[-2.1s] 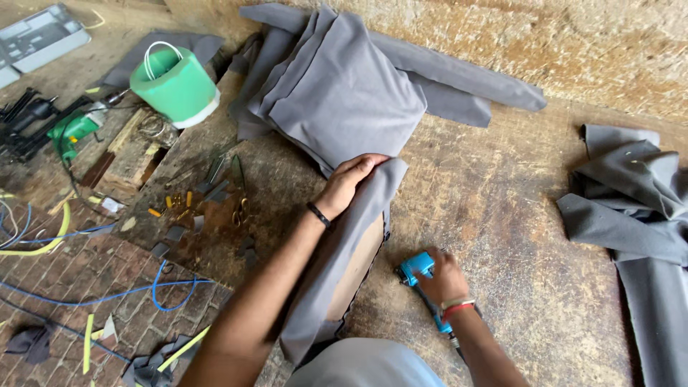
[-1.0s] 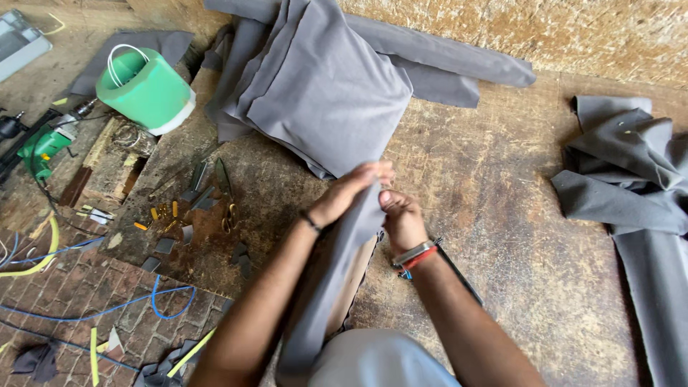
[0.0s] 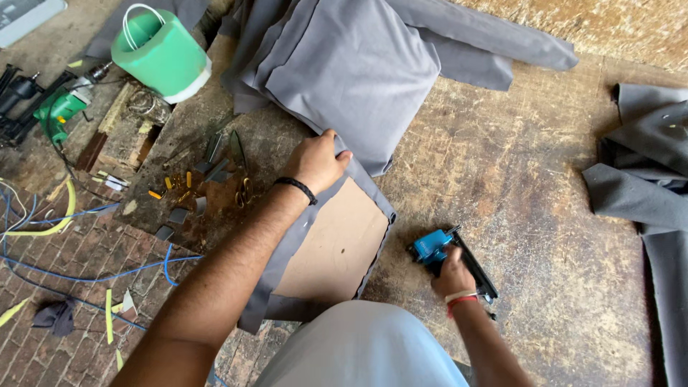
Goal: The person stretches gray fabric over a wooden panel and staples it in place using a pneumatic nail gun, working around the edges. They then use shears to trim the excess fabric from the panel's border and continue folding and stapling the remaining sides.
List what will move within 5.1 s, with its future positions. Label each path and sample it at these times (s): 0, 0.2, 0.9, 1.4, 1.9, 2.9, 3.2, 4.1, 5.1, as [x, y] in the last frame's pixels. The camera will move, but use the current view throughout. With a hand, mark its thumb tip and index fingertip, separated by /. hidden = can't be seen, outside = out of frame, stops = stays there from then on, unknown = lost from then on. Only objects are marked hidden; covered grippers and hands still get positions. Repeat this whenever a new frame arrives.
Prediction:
blue pneumatic staple gun: [451, 260] [444, 240] [417, 193] [403, 212] [393, 231] [426, 294] [426, 294] [426, 294] [442, 278]
wooden panel covered in gray fabric: [325, 239] [323, 239] [330, 239] [331, 241] [335, 239] [364, 212] [361, 205] [370, 195] [369, 220]
left hand: [349, 155]/[333, 141] [351, 154]/[334, 141] [350, 189]/[348, 144] [349, 207]/[340, 150] [330, 240]/[327, 178] [323, 284]/[322, 233] [321, 251]/[323, 220] [322, 236]/[329, 192] [328, 249]/[334, 204]
right hand: [434, 275]/[450, 245] [429, 241]/[440, 231] [408, 202]/[408, 194] [397, 232]/[395, 217] [390, 252]/[399, 250] [326, 256]/[310, 257] [320, 250]/[311, 246] [330, 258]/[323, 255] [429, 277]/[443, 276]

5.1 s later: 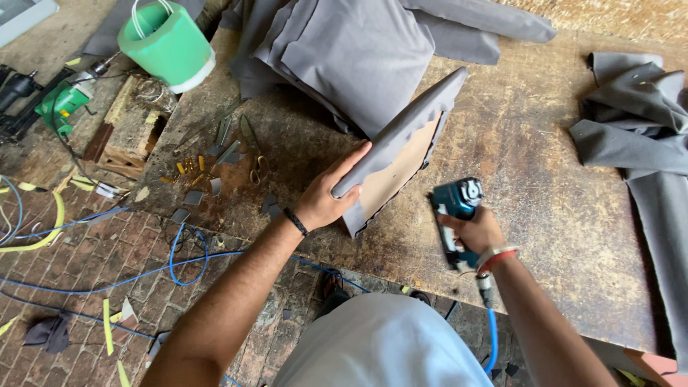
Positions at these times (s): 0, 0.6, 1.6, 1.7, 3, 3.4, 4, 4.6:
blue pneumatic staple gun: [458, 220] [423, 203] [389, 217] [402, 209] [481, 231] stops
wooden panel covered in gray fabric: [398, 156] [404, 150] [400, 149] [400, 147] [331, 247] [218, 372] outside outside
left hand: [359, 189]/[366, 141] [361, 194]/[368, 144] [358, 194]/[360, 140] [356, 192]/[357, 138] [277, 311]/[281, 306] outside outside [308, 273]/[311, 270]
right hand: [444, 224]/[456, 225] [416, 218]/[418, 192] [380, 236]/[386, 221] [394, 231]/[399, 223] [385, 277]/[366, 253] [234, 357]/[241, 344] [284, 346]/[287, 339] [397, 232]/[394, 230]

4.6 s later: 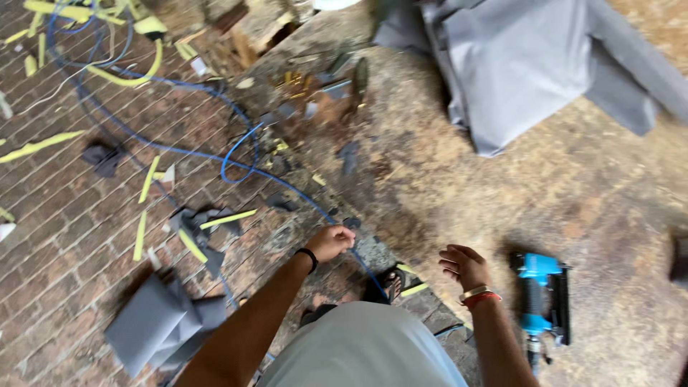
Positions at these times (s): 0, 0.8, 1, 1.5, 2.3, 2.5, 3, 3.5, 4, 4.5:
wooden panel covered in gray fabric: [516, 67] [516, 67] [516, 67] [536, 111] [449, 233] [449, 232] [485, 219] [458, 238] stops
left hand: [354, 240]/[356, 238] [475, 85]/[480, 58] [486, 76]/[487, 34] [503, 118]/[477, 108] [389, 230]/[376, 228] [386, 230]/[380, 232] [402, 216]/[390, 212] [379, 235]/[375, 238] [376, 236]/[373, 226] [361, 242]/[358, 237]
right hand: [453, 249]/[449, 246] [472, 227]/[469, 225] [465, 232]/[461, 230] [455, 263]/[452, 261] [531, 313]/[522, 308] [476, 316]/[452, 315] [512, 314]/[506, 306] [483, 328]/[479, 326] [483, 343]/[481, 341] [480, 349]/[477, 347]

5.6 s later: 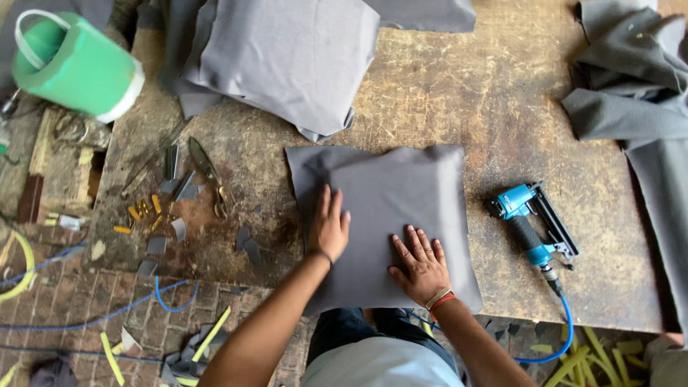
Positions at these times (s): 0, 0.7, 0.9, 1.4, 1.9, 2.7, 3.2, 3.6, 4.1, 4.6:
blue pneumatic staple gun: [531, 224] [531, 224] [531, 224] [531, 224] [531, 224] [531, 224] [511, 205] [440, 184] [452, 197] [479, 251]
wooden panel covered in gray fabric: [389, 226] [393, 234] [419, 238] [350, 244] [346, 238] [340, 250] [340, 247] [339, 246] [338, 226] [366, 203]
left hand: [348, 211]/[339, 188] [340, 250]/[325, 257] [349, 250]/[355, 250] [355, 187]/[348, 158] [339, 148]/[346, 124] [361, 159]/[348, 108] [359, 160]/[347, 107] [358, 161]/[349, 107] [356, 142]/[349, 93] [340, 205]/[346, 177]
right hand: [391, 268]/[394, 234] [445, 242]/[447, 232] [480, 260]/[468, 230] [360, 252]/[357, 233] [374, 104]/[362, 123] [464, 210]/[494, 197] [491, 208]/[516, 200] [421, 186]/[417, 176] [439, 211]/[448, 203] [372, 306]/[363, 256]

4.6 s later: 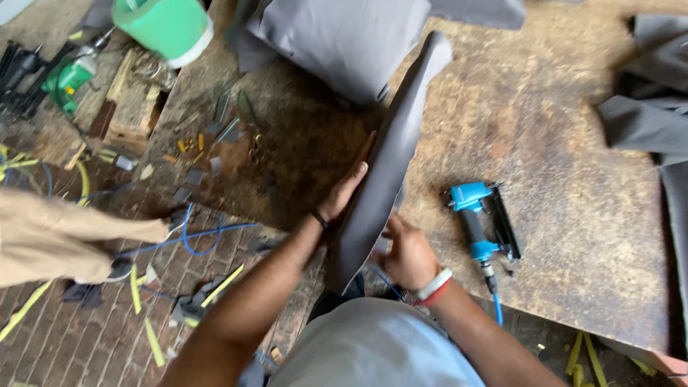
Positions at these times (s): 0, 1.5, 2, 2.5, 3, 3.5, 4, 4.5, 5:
blue pneumatic staple gun: [483, 220] [409, 244] [487, 219] [488, 228] [488, 228] [488, 228] [488, 228] [489, 232] [472, 183]
wooden panel covered in gray fabric: [385, 167] [384, 150] [399, 152] [400, 156] [357, 161] [356, 200] [370, 197] [358, 203] [355, 199]
left hand: [360, 160]/[372, 141] [361, 227]/[340, 172] [374, 234]/[352, 180] [376, 240]/[371, 182] [317, 145]/[324, 108] [398, 155]/[392, 108] [418, 120]/[411, 96] [401, 137]/[411, 85] [402, 136]/[404, 77]
right hand: [371, 254]/[372, 208] [406, 262]/[400, 243] [470, 232]/[485, 201] [391, 186]/[356, 180] [431, 144]/[433, 145] [439, 95]/[431, 110] [457, 105]/[436, 104] [462, 249]/[499, 230] [458, 190]/[475, 176]

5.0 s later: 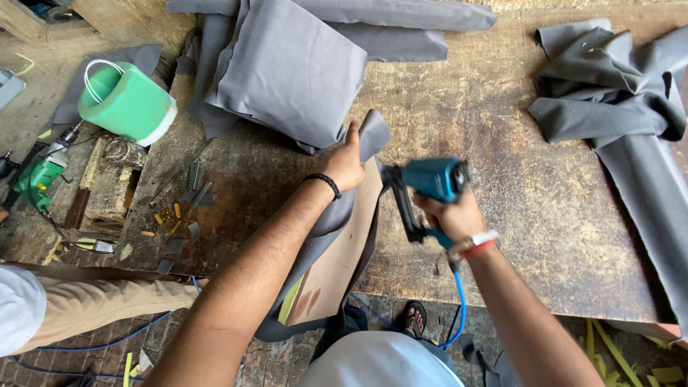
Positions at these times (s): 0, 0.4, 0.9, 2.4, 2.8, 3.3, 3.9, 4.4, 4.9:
blue pneumatic staple gun: [428, 193] [406, 177] [453, 221] [453, 221] [453, 221] [453, 221] [453, 221] [450, 214] [349, 253]
wooden panel covered in gray fabric: [331, 231] [331, 234] [356, 193] [357, 180] [346, 176] [343, 176] [342, 167] [349, 172] [354, 169]
left hand: [361, 166]/[350, 116] [352, 169]/[349, 113] [366, 173]/[352, 150] [305, 232]/[310, 232] [309, 262]/[308, 260] [253, 190]/[280, 174] [297, 220]/[294, 203] [306, 233]/[295, 203] [313, 238]/[304, 213]
right hand: [421, 203]/[431, 187] [396, 186]/[403, 188] [390, 247]/[401, 212] [310, 252]/[321, 254] [309, 248]/[305, 238] [305, 236]/[301, 237] [302, 239]/[297, 239] [430, 228]/[456, 206] [352, 273]/[352, 255]

